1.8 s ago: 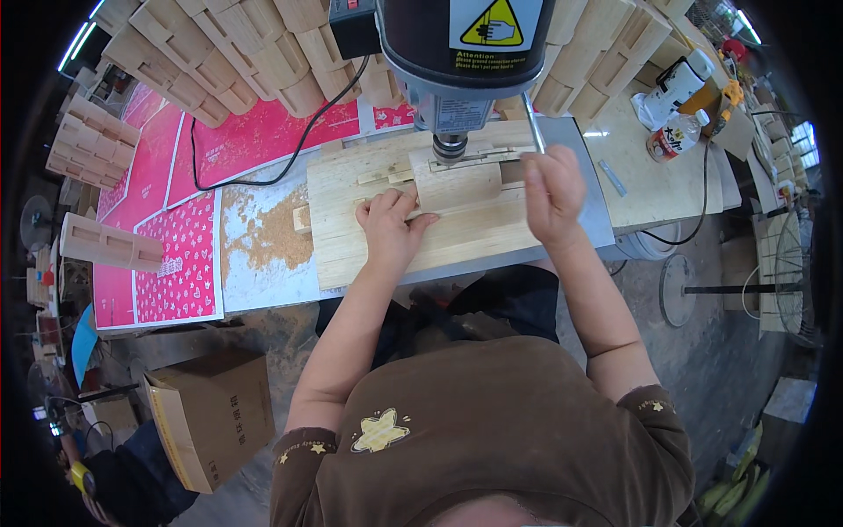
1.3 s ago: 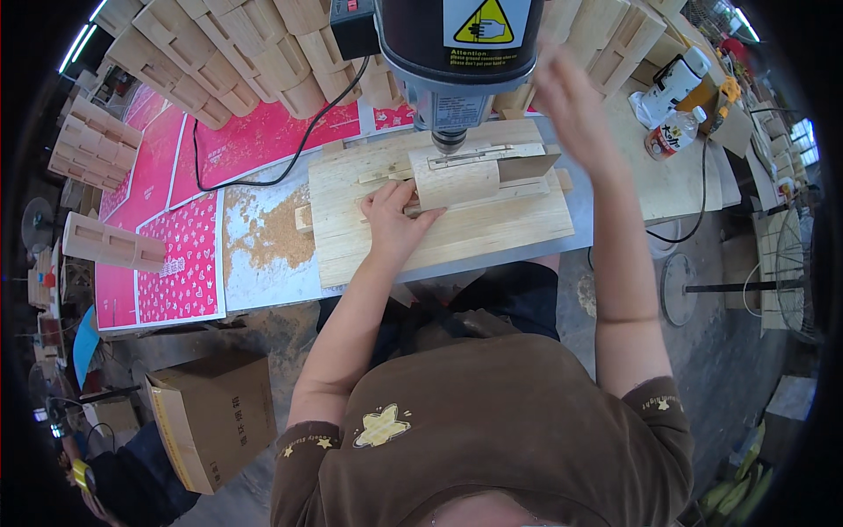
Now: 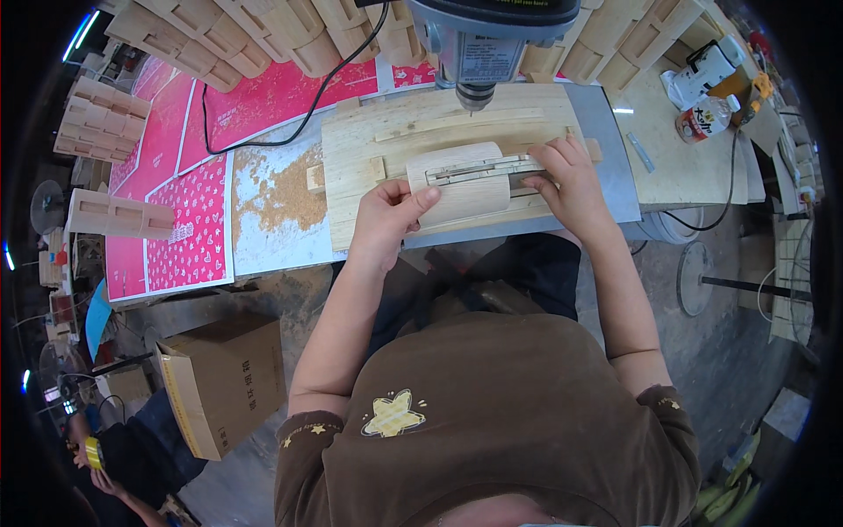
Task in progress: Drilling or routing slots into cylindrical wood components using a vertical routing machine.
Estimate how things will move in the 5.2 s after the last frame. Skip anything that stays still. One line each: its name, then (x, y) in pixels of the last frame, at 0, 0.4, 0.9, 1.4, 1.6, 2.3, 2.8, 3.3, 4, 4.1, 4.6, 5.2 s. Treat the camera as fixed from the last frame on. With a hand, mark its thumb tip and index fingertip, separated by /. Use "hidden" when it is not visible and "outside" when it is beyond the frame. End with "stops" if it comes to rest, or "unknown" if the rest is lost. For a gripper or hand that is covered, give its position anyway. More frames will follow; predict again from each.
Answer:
slotted wooden cylinder: (458, 183) (462, 136) (452, 140) (451, 140) (450, 140) (479, 138) (475, 137) (476, 138) (399, 209) (401, 205) (457, 180) (448, 139)
wooden jig with slotted guide arm: (523, 183) (520, 136) (525, 138) (526, 139) (524, 139) (549, 137) (547, 137) (537, 137) (506, 196) (509, 192) (523, 179) (519, 136)
drill press feed lever: hidden hidden hidden (574, 74) (564, 80) (579, 61) (590, 41) hidden hidden hidden hidden hidden
left hand: (432, 188)/(426, 193) (450, 194)/(421, 151) (431, 186)/(411, 150) (431, 188)/(411, 151) (429, 188)/(409, 150) (456, 181)/(438, 146) (453, 181)/(435, 148) (450, 179)/(437, 155) (363, 200)/(367, 222) (365, 198)/(369, 219) (441, 201)/(423, 189) (429, 190)/(406, 154)
right hand: (531, 180)/(533, 155) (527, 135)/(526, 103) unknown

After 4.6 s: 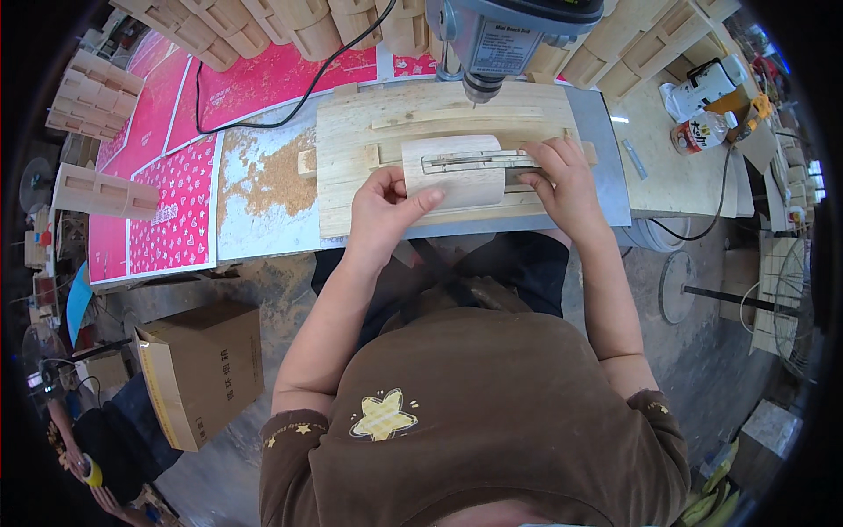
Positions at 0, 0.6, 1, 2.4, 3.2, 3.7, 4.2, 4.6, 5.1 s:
slotted wooden cylinder: (453, 173) (446, 133) (444, 135) (475, 134) (496, 127) (445, 156) (75, 199) (40, 184) (46, 176)
wooden jig with slotted guide arm: (519, 177) (517, 134) (521, 137) (546, 136) (556, 131) (529, 167) (512, 183) stops
left hand: (435, 193)/(417, 180) (421, 182)/(401, 144) (424, 179)/(407, 142) (448, 175)/(436, 135) (475, 168)/(453, 131) (405, 196)/(381, 162) (82, 211)/(64, 210) unknown
right hand: (525, 179)/(526, 151) (529, 124)/(558, 62) outside (616, 90)/(607, 91) outside (565, 174)/(568, 156) (572, 194)/(576, 175) (577, 204)/(582, 191) (575, 208)/(581, 194)

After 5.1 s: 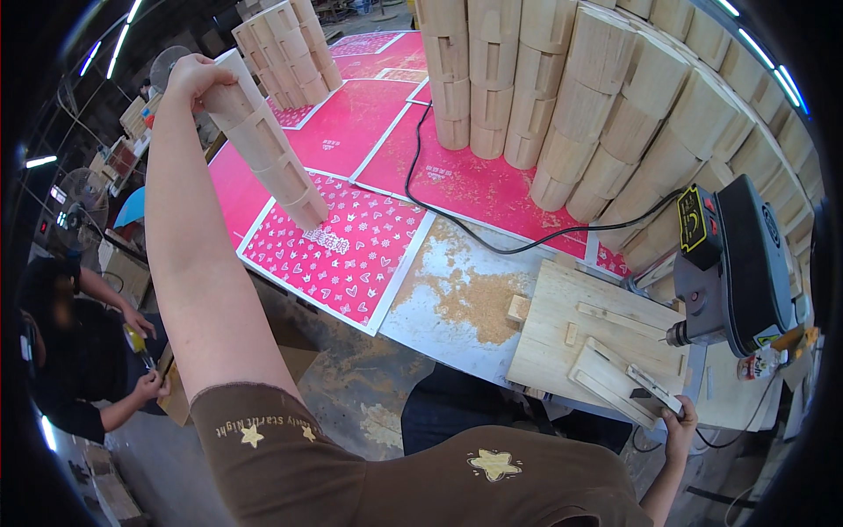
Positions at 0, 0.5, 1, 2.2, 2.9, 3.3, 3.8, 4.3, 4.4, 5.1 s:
slotted wooden cylinder: (602, 50) (602, 50) (596, 42) (593, 373) (632, 361) (624, 336) (624, 337) (626, 336) (625, 336) (643, 343)
wooden jig with slotted guide arm: (627, 383) (624, 387) (619, 387) (637, 386) (660, 373) (660, 351) (665, 353) (664, 355) (664, 354) (679, 359)
left hand: (232, 77)/(219, 65) (313, 1)/outside (610, 66)/(558, 31) (598, 362)/(595, 341) (597, 395)/(605, 354) (586, 362)/(592, 327) (584, 360)/(593, 327) (587, 361)/(596, 329) (587, 360)/(594, 329) (604, 364)/(611, 334)
right hand: (663, 412)/(671, 403) (656, 415)/(665, 403) (650, 412)/(660, 402) (666, 392)/(671, 379) (665, 377)/(675, 363) (664, 357)/(676, 339) (783, 284)/(779, 278) (702, 365)/(704, 348) (729, 369)/(726, 354) (711, 370)/(706, 360)

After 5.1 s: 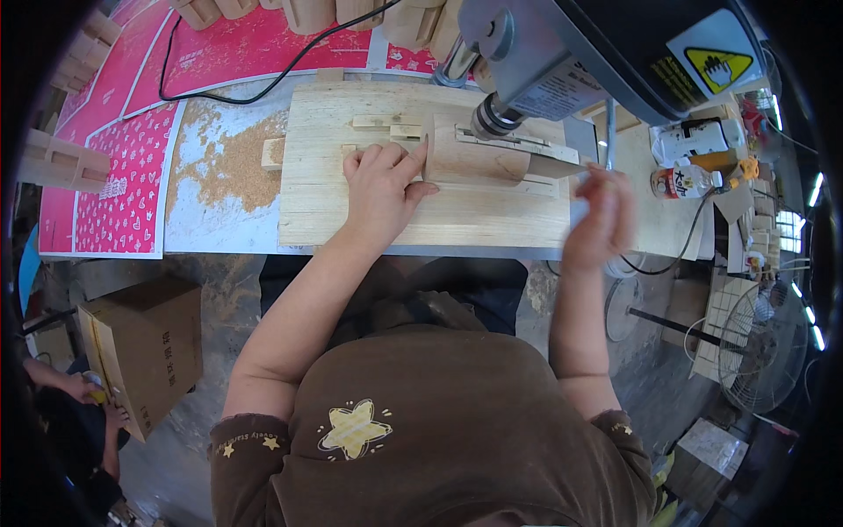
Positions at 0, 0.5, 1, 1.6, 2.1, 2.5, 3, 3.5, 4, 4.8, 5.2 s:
slotted wooden cylinder: (478, 150) (478, 151) (436, 162) (359, 201) (413, 200) (463, 156) (440, 149) (431, 146) (434, 147) (476, 152) (473, 151)
wooden jig with slotted guide arm: (547, 166) (548, 167) (511, 177) (475, 207) (488, 205) (526, 170) (518, 163) (509, 160) (510, 163) (538, 167) (545, 167)
drill press feed lever: (610, 134) hidden hidden hidden hidden hidden hidden (639, 133) (660, 128) (596, 130) hidden
left hand: (430, 189)/(425, 148) (438, 190)/(430, 146) (399, 197)/(390, 163) (327, 179)/(321, 203) (378, 170)/(365, 196) (429, 206)/(410, 157) (404, 190)/(389, 149) (401, 189)/(385, 148) (399, 191)/(386, 149) (434, 188)/(429, 146) (435, 187)/(427, 145)
right hand: (598, 175)/(585, 160) (704, 39)/(691, 30) (532, 179)/(540, 159) (525, 208)/(534, 184) (522, 208)/(528, 183) (532, 174)/(543, 146) (663, 95)/(680, 75) (676, 141)/(655, 119) (694, 132)/(668, 121) (574, 165)/(565, 152) (696, 38)/(687, 29)

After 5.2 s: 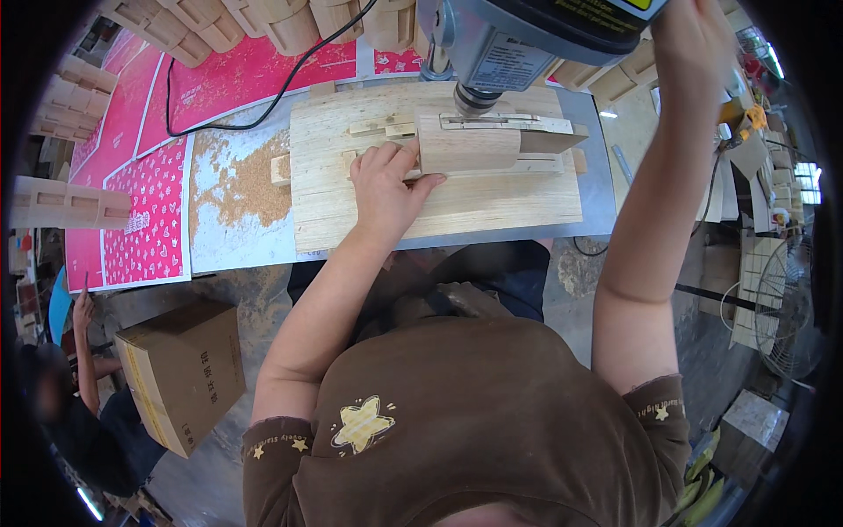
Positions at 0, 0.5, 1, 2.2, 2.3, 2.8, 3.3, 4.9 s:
slotted wooden cylinder: (468, 140) (444, 143) (361, 206) (434, 138) (431, 138) (427, 140) (456, 137) (431, 148)
wooden jig with slotted guide arm: (541, 144) (514, 146) (480, 191) (512, 144) (511, 144) (508, 142) (531, 144) (506, 149)
left hand: (437, 181)/(421, 141) (421, 184)/(404, 158) (323, 191)/(322, 213) (402, 190)/(386, 147) (403, 189)/(386, 147) (400, 190)/(383, 149) (420, 185)/(409, 142) (405, 187)/(390, 165)
right hand: outside (531, 138)/(538, 123) (522, 185)/(530, 158) (662, 25)/(662, 11) outside (575, 137)/(564, 119) outside (535, 146)/(536, 124)

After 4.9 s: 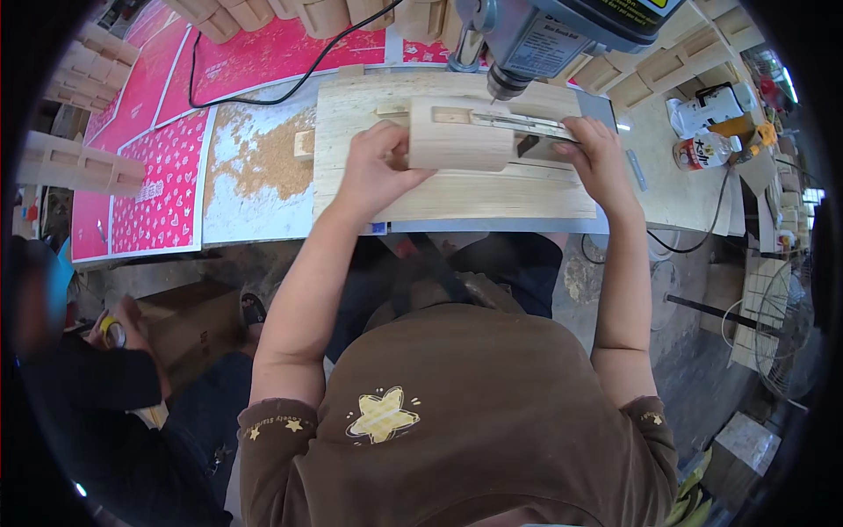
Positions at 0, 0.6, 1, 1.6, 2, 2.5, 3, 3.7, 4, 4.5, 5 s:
slotted wooden cylinder: (461, 134) (328, 168) (149, 163) (126, 158) (143, 147) stops
slotted wooden cylinder: hidden hidden outside outside outside (293, 45) (408, 186) (474, 185) (480, 155) (464, 124) (465, 125)
wooden jig with slotted guide arm: (531, 144) (491, 173) (505, 175) (506, 180) (505, 182) (496, 182) (513, 181) (537, 188) (546, 163) (535, 133) (540, 137)
left hand: (432, 170)/(419, 147) (300, 163)/(299, 168) (166, 166)/(147, 155) (152, 129)/(133, 125) outside (261, 41)/(244, 21) (404, 169)/(403, 148) (414, 152)/(409, 133) (466, 210)/(433, 156) (430, 172)/(419, 128) (430, 170)/(422, 126)
right hand: (559, 142)/(562, 122) (551, 168)/(555, 144) (563, 180)/(570, 154) (562, 193)/(570, 170) (557, 193)/(568, 171) (552, 191)/(561, 166) (548, 181)/(556, 158) (542, 192)/(545, 161) (554, 173)/(554, 131) (553, 130)/(560, 92) (687, 1)/outside

